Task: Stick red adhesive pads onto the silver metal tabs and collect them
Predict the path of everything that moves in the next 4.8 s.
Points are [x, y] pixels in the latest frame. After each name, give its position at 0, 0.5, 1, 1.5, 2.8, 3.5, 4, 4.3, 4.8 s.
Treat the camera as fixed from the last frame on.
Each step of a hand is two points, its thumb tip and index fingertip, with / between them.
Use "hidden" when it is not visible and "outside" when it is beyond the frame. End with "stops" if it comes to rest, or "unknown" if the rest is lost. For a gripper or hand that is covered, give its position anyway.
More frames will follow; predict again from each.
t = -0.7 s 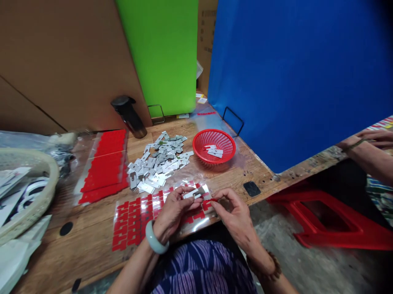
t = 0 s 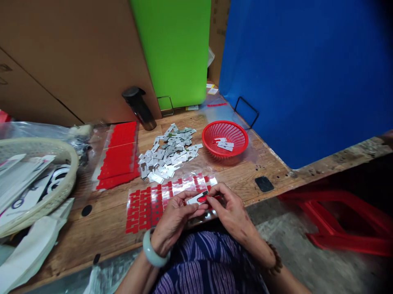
left hand: [202, 206]/[198, 194] [203, 204]/[200, 193] [204, 203]/[201, 191] [205, 202]/[202, 191] [205, 198]/[200, 190] [206, 199]/[200, 191] [205, 200]/[199, 194] [200, 201]/[195, 196] [198, 203]/[193, 197]
right hand: [211, 197]/[210, 199] [212, 197]/[211, 200] [213, 197]/[211, 198] [214, 197]/[212, 198] [212, 196]/[209, 198] [212, 194]/[208, 195] [213, 194]/[210, 188] [217, 188]/[212, 191] [199, 200]/[200, 199]

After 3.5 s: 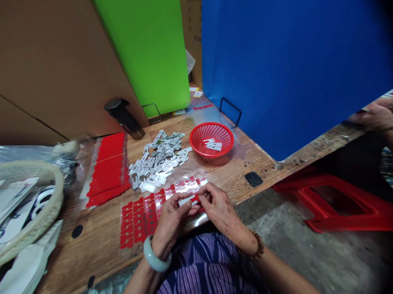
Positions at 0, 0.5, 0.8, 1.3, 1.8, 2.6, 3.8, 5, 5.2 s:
silver metal tab: [187, 201] [187, 202] [184, 205] [181, 208] [177, 209] [170, 208] hidden hidden hidden
red adhesive pad: [195, 200] [195, 201] [191, 204] [188, 207] [184, 207] hidden hidden hidden hidden
left hand: [196, 202]/[191, 195] [195, 204]/[190, 198] [191, 206]/[187, 200] [188, 208]/[184, 202] [184, 206]/[183, 202] [174, 200]/[178, 199] [171, 198]/[175, 201] stops
right hand: [203, 196]/[199, 198] [203, 196]/[201, 190] [206, 190]/[202, 194] [189, 205]/[191, 203] [185, 200]/[190, 205] [175, 213]/[184, 208] [156, 145]/[160, 142] [177, 167]/[174, 161] [175, 169]/[173, 163]

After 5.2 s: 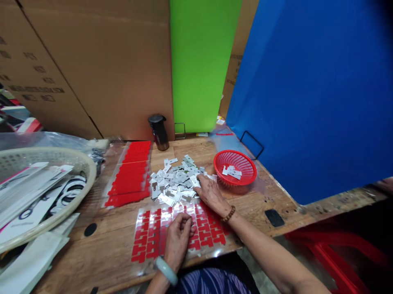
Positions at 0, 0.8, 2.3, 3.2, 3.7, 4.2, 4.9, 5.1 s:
silver metal tab: [195, 181] [200, 216] [192, 211] [197, 205] [195, 204] [197, 208] [207, 223] [208, 223]
red adhesive pad: hidden hidden hidden hidden hidden [213, 211] [214, 224] [215, 224]
left hand: [193, 219]/[193, 221] [205, 217]/[206, 222] [195, 211]/[193, 214] [203, 207]/[198, 204] [200, 206]/[195, 201] [201, 214]/[198, 204] [213, 232]/[211, 218] [213, 231]/[211, 218]
right hand: [197, 188]/[196, 182] [208, 217]/[209, 218] [219, 203]/[217, 203] [216, 202]/[212, 202] [214, 207]/[213, 210] [217, 209]/[221, 211] [221, 222]/[221, 223] [221, 222]/[221, 223]

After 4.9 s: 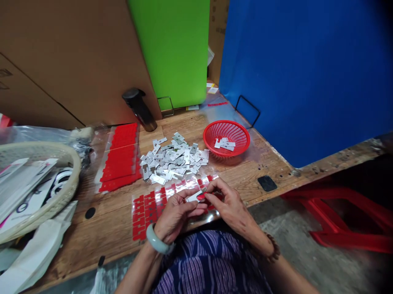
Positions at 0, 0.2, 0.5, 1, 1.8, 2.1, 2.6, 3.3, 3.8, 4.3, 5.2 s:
silver metal tab: [195, 197] [196, 196] [197, 197] [198, 196] [195, 195] [193, 196] [193, 197] [193, 198] [192, 199] [192, 203] [190, 206]
red adhesive pad: [201, 197] [202, 196] [202, 196] [203, 196] [201, 196] [200, 196] [201, 197] [201, 198] [200, 200] [199, 204] [196, 205]
left hand: [200, 204]/[199, 191] [201, 203]/[200, 191] [202, 203]/[201, 191] [203, 203]/[202, 191] [204, 196]/[200, 191] [203, 197]/[199, 191] [201, 199]/[198, 193] [200, 200]/[197, 193] [198, 203]/[197, 196] [199, 205]/[197, 199] [194, 201]/[195, 197]
right hand: [208, 195]/[207, 195] [208, 194]/[208, 195] [209, 194]/[209, 195] [209, 194]/[209, 196] [208, 196]/[207, 198] [208, 198]/[207, 201] [209, 193]/[206, 196] [208, 193]/[205, 195] [209, 193]/[208, 186] [199, 195]/[203, 201] [199, 198]/[202, 202]

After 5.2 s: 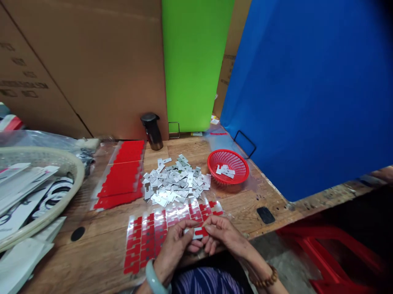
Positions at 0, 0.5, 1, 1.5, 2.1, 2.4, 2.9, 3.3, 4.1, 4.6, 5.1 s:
silver metal tab: hidden hidden hidden [191, 208] [210, 235] [210, 237] [197, 216] [204, 217] [202, 219] [202, 216] [204, 222]
red adhesive pad: hidden hidden hidden hidden hidden hidden [217, 236] [217, 236] [215, 236] [221, 242] [217, 227]
left hand: [199, 227]/[198, 224] [192, 223]/[190, 218] [192, 223]/[190, 219] [192, 209]/[192, 210] [214, 229]/[215, 235] [215, 232]/[214, 234] [200, 219]/[199, 218] [209, 218]/[204, 217] [209, 219]/[205, 216] [208, 216]/[204, 214] [211, 229]/[207, 219]
right hand: [205, 224]/[205, 229] [196, 181]/[193, 178] [184, 175]/[181, 179] [193, 212]/[196, 214] [216, 229]/[210, 220] [217, 229]/[212, 221] [227, 231]/[224, 234] [222, 233]/[219, 236] [221, 234]/[219, 239] [228, 239]/[230, 245] [223, 225]/[225, 225]

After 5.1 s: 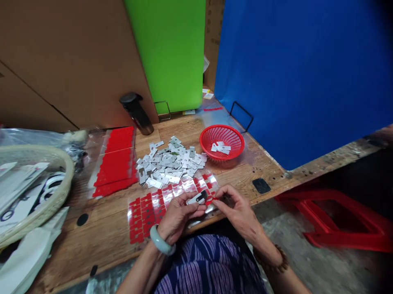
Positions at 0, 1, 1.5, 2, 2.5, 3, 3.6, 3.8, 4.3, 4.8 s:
silver metal tab: [196, 198] [195, 206] [195, 206] [194, 205] [192, 204] [193, 204] [193, 205] [193, 205] [191, 203] [187, 204]
red adhesive pad: [209, 202] [200, 205] [200, 205] [200, 205] [199, 204] [201, 204] [201, 204] [201, 204] [199, 202] [195, 202]
left hand: [203, 204]/[200, 195] [200, 214]/[199, 201] [199, 214]/[200, 200] [201, 209]/[200, 200] [201, 206]/[198, 199] [203, 207]/[200, 200] [203, 207]/[200, 200] [203, 207]/[200, 200] [200, 205]/[197, 199] [194, 207]/[193, 199]
right hand: [215, 200]/[217, 200] [206, 203]/[207, 205] [206, 204]/[206, 205] [206, 203]/[206, 205] [207, 206]/[206, 208] [209, 201]/[207, 203] [208, 200]/[206, 203] [208, 200]/[206, 203] [205, 199]/[201, 200] [203, 193]/[200, 197]

